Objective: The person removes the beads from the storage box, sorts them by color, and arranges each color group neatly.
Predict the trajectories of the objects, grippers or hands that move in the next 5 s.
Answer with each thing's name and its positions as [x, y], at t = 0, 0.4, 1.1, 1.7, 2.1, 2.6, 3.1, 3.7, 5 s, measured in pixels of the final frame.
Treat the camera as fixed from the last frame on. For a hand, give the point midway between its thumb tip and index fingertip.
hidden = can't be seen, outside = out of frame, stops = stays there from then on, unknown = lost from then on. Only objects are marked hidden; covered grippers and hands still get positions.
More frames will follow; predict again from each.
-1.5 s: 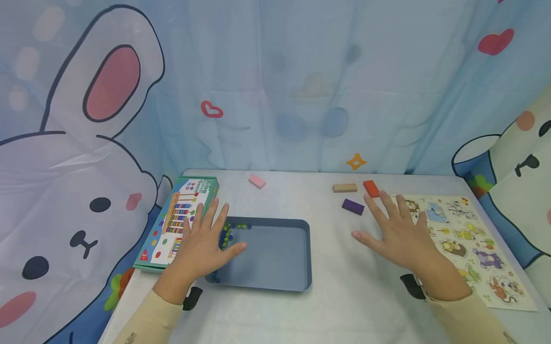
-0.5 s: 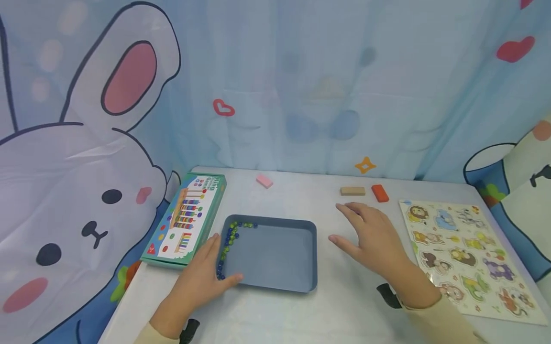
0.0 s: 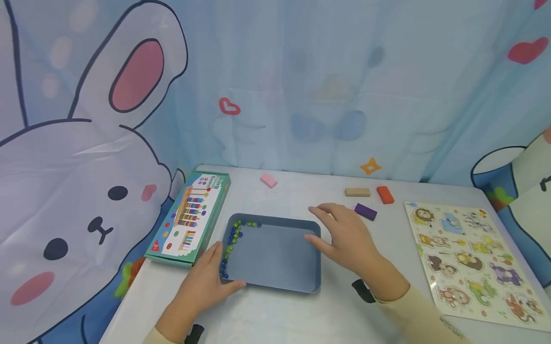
blue bead: [259, 226] [259, 226] hidden hidden [260, 225] [267, 223] [296, 212] [333, 224] [336, 238]
right hand: [315, 224] [285, 218] [268, 221] [267, 228] [270, 228] [274, 223] [304, 214] [341, 226] [345, 241]

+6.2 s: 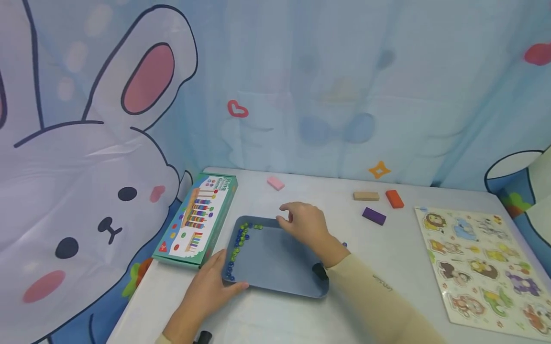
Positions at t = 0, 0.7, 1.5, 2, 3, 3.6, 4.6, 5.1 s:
green bead: [260, 227] [260, 227] [261, 227] [263, 228] [332, 223] [346, 258] [345, 270] [345, 270]
right hand: [288, 214] [270, 225] [269, 230] [272, 230] [341, 225] [354, 260] [357, 264] [363, 232]

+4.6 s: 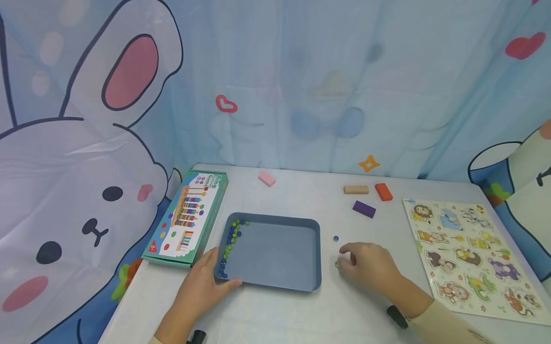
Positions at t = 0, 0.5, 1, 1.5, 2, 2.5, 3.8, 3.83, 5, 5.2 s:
blue bead: [239, 234] [239, 234] [239, 234] [239, 234] [239, 234] [240, 232] [280, 206] [284, 204] [341, 234] [341, 236]
right hand: [349, 257] [354, 225] [313, 206] [267, 213] [251, 227] [248, 232] [289, 208] [292, 207] [350, 236] [350, 239]

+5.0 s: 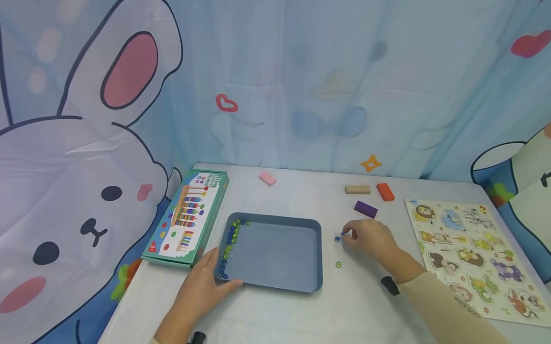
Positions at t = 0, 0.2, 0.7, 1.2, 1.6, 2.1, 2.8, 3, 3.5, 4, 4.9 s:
green bead: [248, 224] [248, 224] [248, 224] [248, 224] [248, 224] [248, 224] [248, 223] [249, 223] [249, 223] [254, 226] [327, 229]
right hand: [351, 236] [352, 239] [351, 241] [357, 227] [334, 209] [274, 207] [257, 222] [256, 223] [258, 224] [263, 226] [336, 230]

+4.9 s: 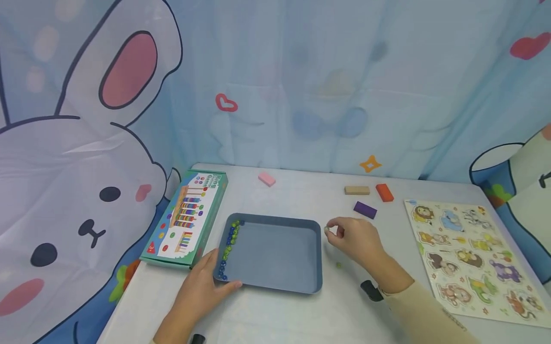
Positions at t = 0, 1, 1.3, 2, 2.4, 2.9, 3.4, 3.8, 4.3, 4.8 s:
green bead: [327, 229] [345, 264] stops
right hand: [336, 231] [354, 267] [353, 268] [357, 253] [351, 235] [303, 217] [255, 228] [243, 236] [240, 241] [241, 242]

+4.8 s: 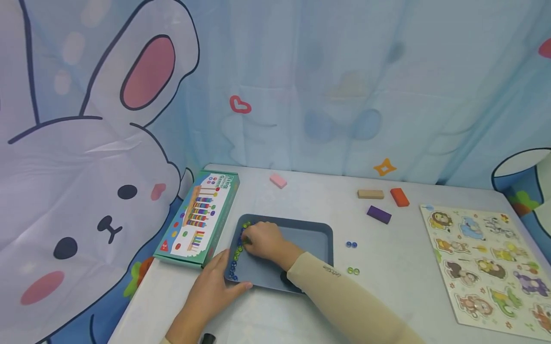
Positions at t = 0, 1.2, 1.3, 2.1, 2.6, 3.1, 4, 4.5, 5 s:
green bead: [245, 241] [316, 221] [326, 223] [362, 261] [364, 270] stops
right hand: [252, 243] [324, 223] [334, 226] [371, 263] [375, 272] [373, 274] [331, 226] [281, 219] [257, 232]

